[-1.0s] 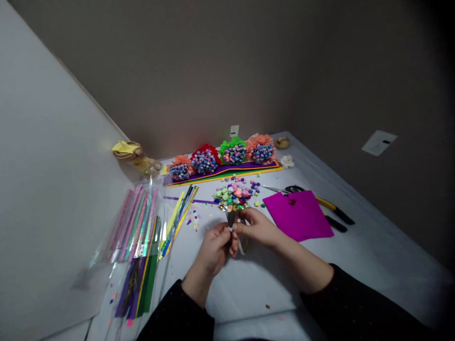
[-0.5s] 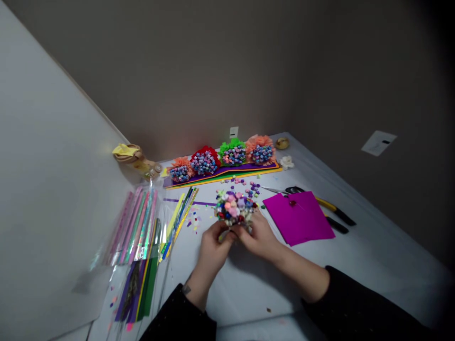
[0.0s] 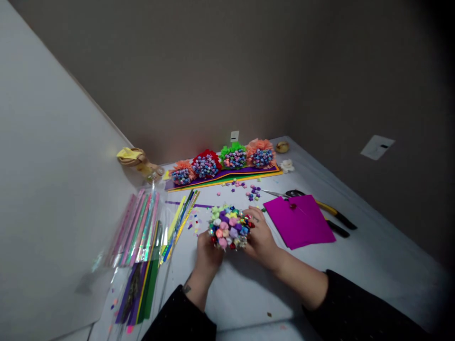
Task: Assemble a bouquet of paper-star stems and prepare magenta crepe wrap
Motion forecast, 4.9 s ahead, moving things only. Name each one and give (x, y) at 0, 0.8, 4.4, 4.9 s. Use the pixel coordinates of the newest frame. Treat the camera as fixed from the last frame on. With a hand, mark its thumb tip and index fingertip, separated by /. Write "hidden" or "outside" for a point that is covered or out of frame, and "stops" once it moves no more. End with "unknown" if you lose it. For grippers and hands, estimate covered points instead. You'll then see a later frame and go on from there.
multicolored paper-star bouquet: (230, 228) (221, 213) (252, 185) (258, 182)
right hand: (239, 231)/(237, 231) (233, 221)/(234, 222) (246, 208)/(243, 206) (251, 205)/(247, 203)

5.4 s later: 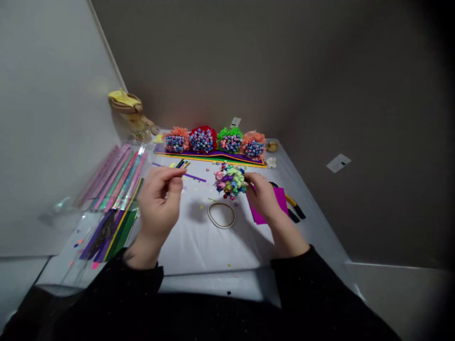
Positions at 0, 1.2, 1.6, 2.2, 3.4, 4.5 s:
multicolored paper-star bouquet: (230, 181) (205, 183) (211, 179) hidden (244, 176) (226, 196)
left hand: (177, 181)/(181, 175) (182, 179)/(187, 178) (183, 179)/(187, 179) (183, 180)/(187, 179) (222, 194)/(223, 180) (224, 202)/(223, 192)
right hand: (246, 184)/(239, 179) (195, 182)/(219, 184) (210, 184)/(213, 192) unknown

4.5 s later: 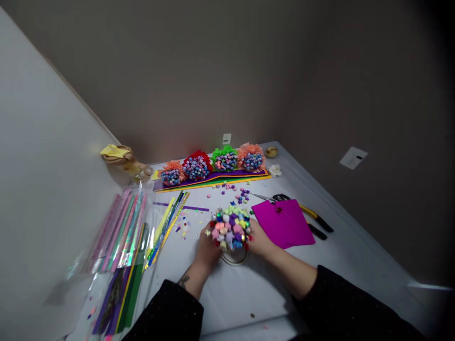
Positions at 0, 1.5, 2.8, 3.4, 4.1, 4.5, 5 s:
multicolored paper-star bouquet: (231, 229) (223, 210) (228, 212) (226, 207) (227, 209) stops
left hand: (231, 236)/(228, 223) (227, 227)/(224, 222) (232, 232)/(226, 226) (232, 229)/(223, 227) (234, 233)/(228, 229) stops
right hand: (227, 231)/(226, 230) (240, 223)/(240, 217) (244, 220)/(245, 215) (239, 225)/(243, 224) (242, 225)/(242, 217) (243, 220)/(241, 215) (244, 216)/(243, 214)

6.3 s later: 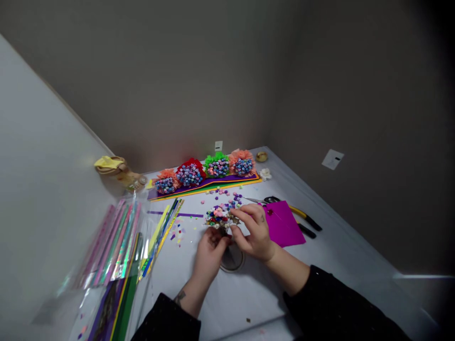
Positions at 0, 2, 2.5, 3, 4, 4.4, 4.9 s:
multicolored paper-star bouquet: (221, 217) (188, 225) (188, 225) (170, 219) (136, 214) (205, 213) (207, 225)
thin roll of tape: (231, 257) (226, 252) (229, 252) (235, 219) (189, 210) stops
left hand: (229, 237)/(221, 234) (174, 221)/(182, 218) (174, 220)/(182, 216) (162, 223)/(167, 218) (156, 221)/(160, 218) (194, 229)/(196, 222) (189, 228)/(194, 222)
right hand: (235, 226)/(232, 212) (226, 241)/(218, 242) (228, 234)/(224, 236) (240, 207)/(238, 206) (205, 191)/(206, 187) (290, 203)/(290, 200) (279, 221)/(280, 224)

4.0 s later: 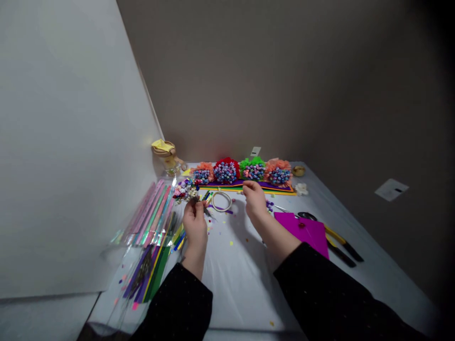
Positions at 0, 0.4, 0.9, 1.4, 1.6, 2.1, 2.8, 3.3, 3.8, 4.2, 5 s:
multicolored paper-star bouquet: (187, 190) (242, 207) (239, 219) (238, 219) (236, 218) (239, 217) (249, 214) stops
magenta crepe paper sheet: (304, 234) (304, 234) (304, 234) (304, 234) (304, 234) (304, 233) (328, 226) (279, 212) (280, 221) (289, 237) (298, 222)
red paper-star stem: (301, 225) (301, 225) (301, 225) (297, 212) hidden hidden hidden hidden hidden hidden hidden
left hand: (199, 202)/(200, 200) (227, 219)/(230, 214) (221, 217)/(225, 214) (220, 217)/(225, 212) (219, 216)/(224, 213) (225, 214)/(229, 210) (245, 216)/(238, 204) (255, 226)/(260, 224) (260, 225)/(260, 226) (267, 229)/(254, 213) (252, 223)/(250, 206)
right hand: (243, 187)/(244, 183) (334, 220)/(333, 217) (313, 236)/(313, 239) (303, 205)/(305, 203) (304, 223)/(301, 226) (290, 235)/(297, 228) (303, 225)/(300, 223) (265, 224)/(266, 220) (266, 228)/(267, 219) (274, 230)/(269, 228) (281, 222)/(287, 214)

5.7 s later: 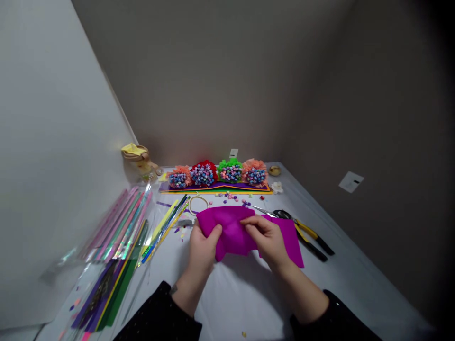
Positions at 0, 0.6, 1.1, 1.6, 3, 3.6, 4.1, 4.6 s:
magenta crepe paper sheet: (229, 231) (245, 252) (234, 277) (232, 284) (237, 286) (232, 280) (231, 285) (232, 279)
left hand: (219, 223)/(213, 216) (232, 238)/(227, 225) (220, 261)/(219, 252) (215, 253)/(221, 251) (241, 295)/(233, 271) (219, 265)/(219, 255) (226, 280)/(219, 257) (219, 265)/(218, 257)
right hand: (246, 225)/(241, 226) (262, 256)/(248, 247) (247, 270)/(243, 269) (236, 286)/(229, 267) (239, 301)/(230, 269) (243, 285)/(234, 262) (235, 293)/(233, 267) (239, 280)/(237, 260)

